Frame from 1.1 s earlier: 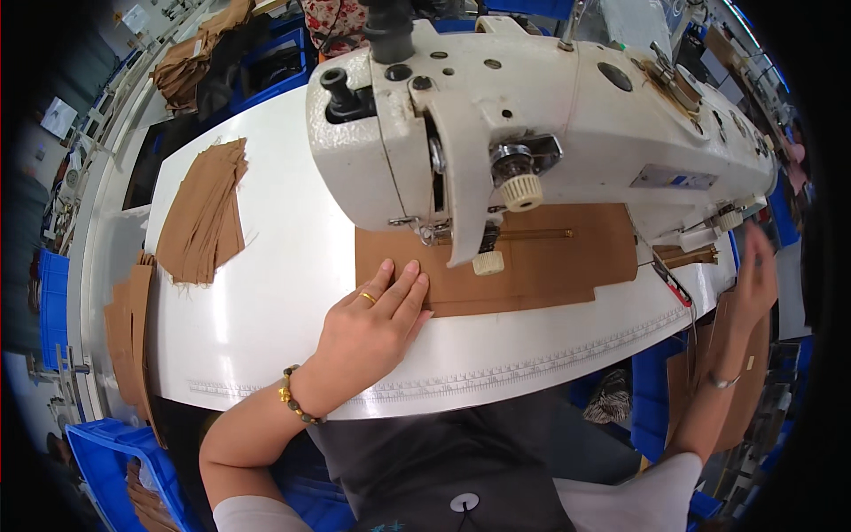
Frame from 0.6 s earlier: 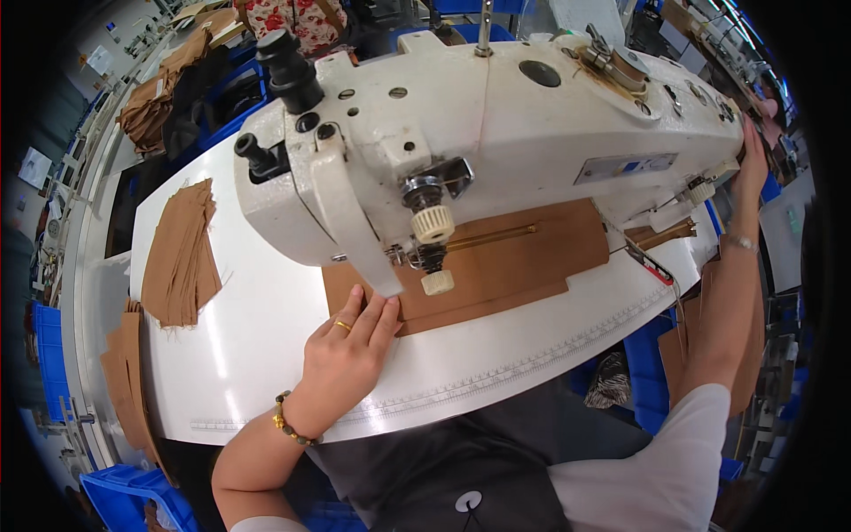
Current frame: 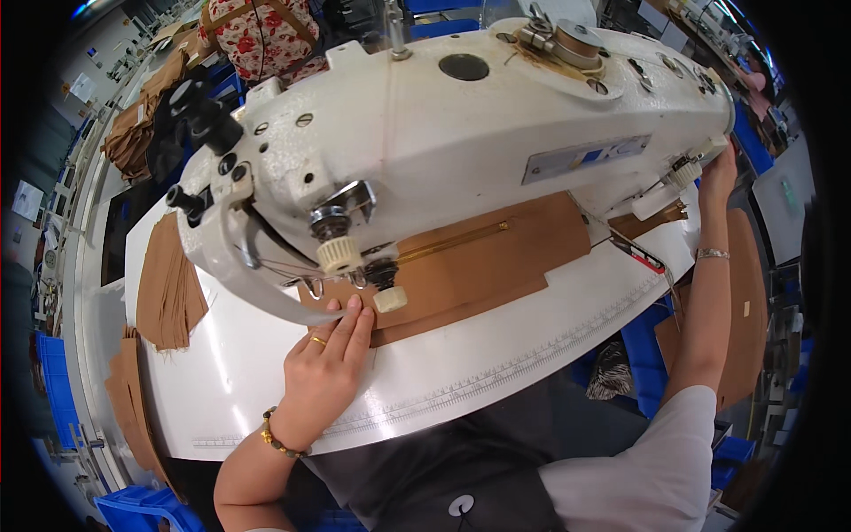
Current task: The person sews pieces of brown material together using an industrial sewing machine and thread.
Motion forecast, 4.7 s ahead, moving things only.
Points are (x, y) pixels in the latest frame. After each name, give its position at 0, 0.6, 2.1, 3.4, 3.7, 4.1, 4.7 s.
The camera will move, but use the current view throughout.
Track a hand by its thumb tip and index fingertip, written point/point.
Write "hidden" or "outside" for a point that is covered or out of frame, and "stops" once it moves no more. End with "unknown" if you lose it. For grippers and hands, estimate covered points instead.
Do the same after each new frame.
brown fabric panel with zipper: (449, 269) (463, 259) (379, 266) (401, 265) (401, 263) (400, 261) (400, 255)
sewing machine handwheel: (726, 122) (733, 115) hidden hidden (728, 58) (739, 101) (735, 120)
left hand: (354, 338)/(364, 310) (416, 296)/(424, 254) (329, 331)/(323, 307) (389, 319)/(376, 281) (391, 310)/(377, 271) (390, 309)/(381, 270) (401, 308)/(386, 271)
right hand: (731, 130)/(718, 121) (629, 290)/(617, 267) (432, 292)/(396, 278) (624, 239)/(619, 186) (739, 57)/(728, 57) (741, 107)/(732, 99) (734, 125)/(724, 115)

